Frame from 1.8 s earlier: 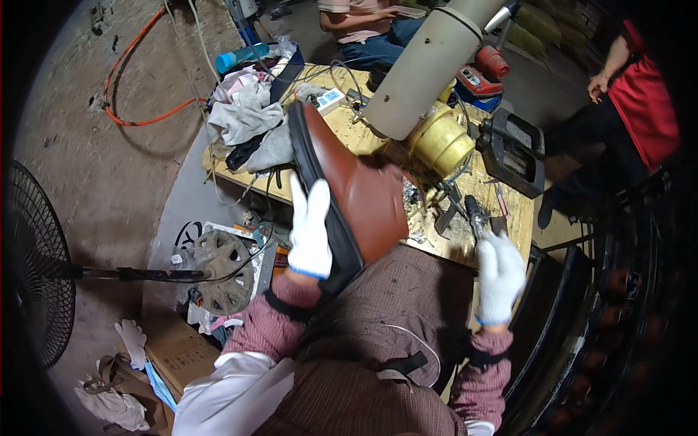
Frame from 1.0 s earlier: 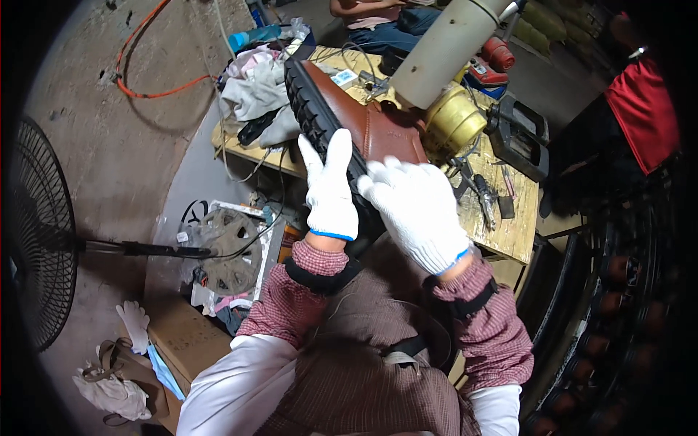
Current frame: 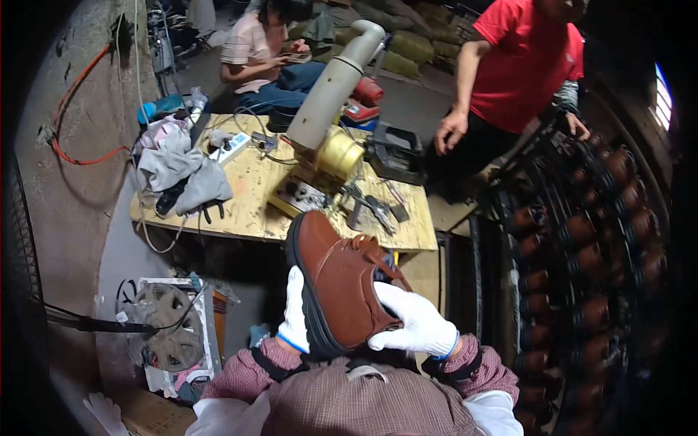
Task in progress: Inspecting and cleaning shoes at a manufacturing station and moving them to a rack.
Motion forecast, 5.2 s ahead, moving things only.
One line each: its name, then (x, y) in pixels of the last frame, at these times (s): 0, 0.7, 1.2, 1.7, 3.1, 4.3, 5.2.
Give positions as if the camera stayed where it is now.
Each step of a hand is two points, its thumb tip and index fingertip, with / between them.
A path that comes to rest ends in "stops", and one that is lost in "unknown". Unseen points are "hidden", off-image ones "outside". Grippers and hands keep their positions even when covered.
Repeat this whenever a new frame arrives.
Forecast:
brown leather shoe with black sole: hidden (653, 270) hidden hidden (281, 230) (258, 178) (249, 170)
left hand: (294, 268)/(343, 264) (328, 247)/(358, 254) (246, 231)/(265, 230) (354, 277)/(356, 255) (243, 220)/(273, 213) (257, 184)/(224, 188) (242, 165)/(211, 171)

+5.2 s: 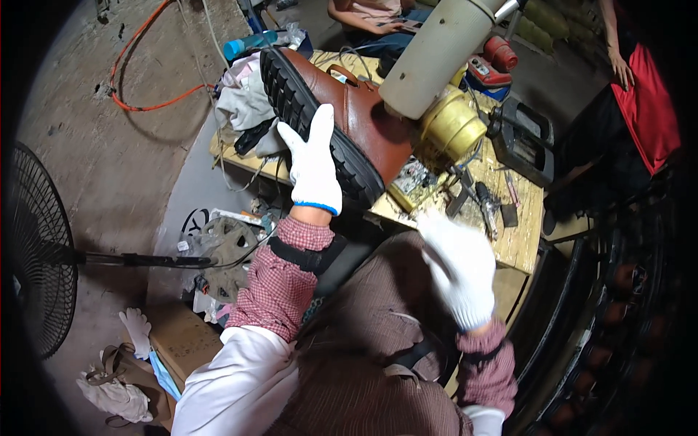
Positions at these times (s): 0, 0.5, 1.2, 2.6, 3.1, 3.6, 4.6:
brown leather shoe with black sole: (340, 122) (315, 157) (369, 264) hidden hidden hidden hidden
left hand: (325, 119)/(294, 117) (279, 153)/(292, 143) (326, 244)/(367, 239) (436, 255)/(423, 259) (467, 259)/(457, 273) (446, 303)/(467, 273) (339, 173)/(364, 169)
right hand: (429, 255)/(422, 226) (433, 329)/(433, 326) (395, 353)/(411, 294) unknown

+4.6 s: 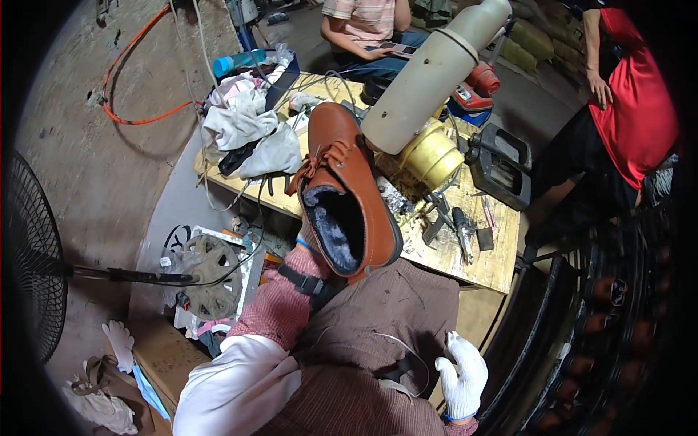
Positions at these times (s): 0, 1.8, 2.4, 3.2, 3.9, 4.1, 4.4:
brown leather shoe with black sole: (347, 194) (322, 175) (325, 260) hidden hidden hidden hidden
yellow snack packet: hidden hidden hidden hidden (650, 196) (650, 196) (630, 212)
bunch of yellow snack packets: hidden hidden hidden hidden (657, 213) (657, 213) (627, 219)
left hand: (320, 198)/(344, 193) (290, 164)/(270, 158) (290, 253)/(320, 237) (435, 274)/(454, 271) (433, 313)/(446, 299) (426, 305)/(441, 290) (477, 282)/(494, 258)
right hand: (436, 363)/(452, 342) (409, 335)/(412, 330) (379, 364)/(387, 320) unknown

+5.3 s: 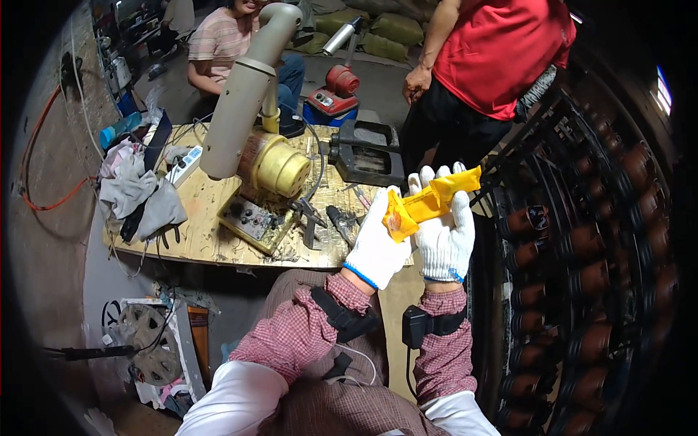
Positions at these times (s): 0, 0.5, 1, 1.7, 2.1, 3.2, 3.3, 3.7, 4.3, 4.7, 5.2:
yellow snack packet: (420, 205) (371, 234) (331, 270) (320, 312) (224, 287) (165, 263) (174, 242) (169, 253) (135, 373) (112, 431) (105, 426)
bunch of yellow snack packets: (456, 183) (429, 203) (395, 217) (320, 271) (223, 259) (164, 239) (176, 217) (167, 227) (115, 363) (101, 428) (101, 429)
left hand: (411, 224)/(399, 191) (372, 237)/(375, 218) (332, 252)/(352, 238) (328, 312)/(328, 286) (210, 281)/(217, 264) (156, 251)/(165, 237) (159, 237)/(170, 220) (157, 243)/(167, 233) (114, 373)/(119, 364) unknown
right hand: (464, 194)/(456, 169) (443, 208)/(434, 183) (422, 224)/(408, 196) (334, 282)/(334, 266) (346, 279)/(343, 263) (370, 281)/(357, 273) (378, 279)/(366, 276) (373, 280)/(356, 273) unknown

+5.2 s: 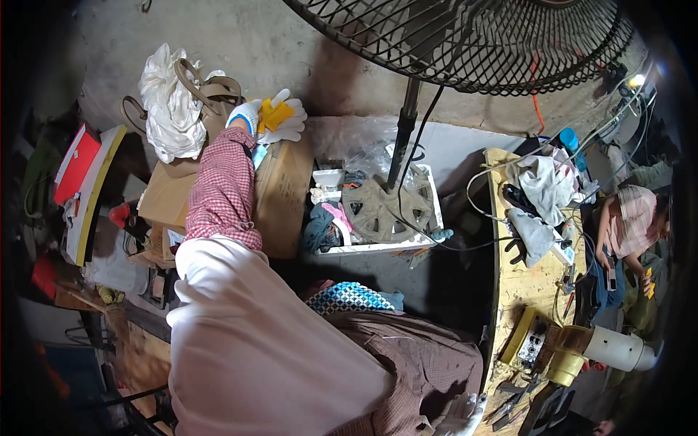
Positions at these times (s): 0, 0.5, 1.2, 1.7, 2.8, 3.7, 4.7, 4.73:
yellow snack packet: (285, 117) (302, 110) (451, 394) (455, 398) (445, 431) (429, 434) stops
small thread snips with pink handles: (522, 416) (522, 416) (522, 416) hidden outside hidden hidden hidden
left hand: (261, 99)/(262, 112) (307, 105)/(321, 106) (443, 402)/(444, 403) (445, 413)/(447, 409) outside/(429, 434) outside/(411, 427) outside/(416, 425) (412, 435)/(415, 422)

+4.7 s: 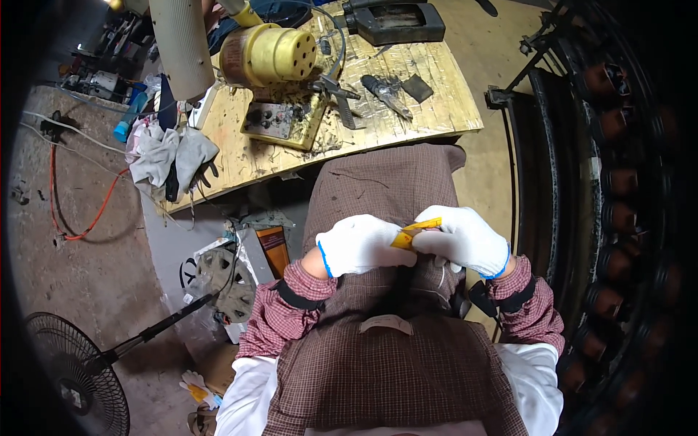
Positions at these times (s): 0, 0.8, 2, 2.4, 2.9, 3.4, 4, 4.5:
yellow snack packet: (405, 238) (397, 231) (390, 221) (452, 315) (498, 428) (473, 424) (441, 255) (248, 216)
small thread snips with pink handles: hidden (440, 220) (400, 249) hidden hidden hidden hidden (417, 90)
small yellow wrapper strip: (428, 223) (421, 191) stops
left hand: (414, 259)/(404, 246) (405, 236)/(403, 216) (399, 219)/(393, 195) (435, 291)/(461, 266) (473, 393)/(546, 392) (447, 381)/(494, 376) (422, 248)/(449, 218) (259, 203)/(273, 195)
right hand: (416, 241)/(415, 236) (459, 215)/(445, 218) (401, 259)/(412, 241) (407, 259)/(416, 247) (400, 253)/(412, 247) (400, 259)/(414, 251) (399, 259)/(407, 243) (430, 106)/(425, 87)

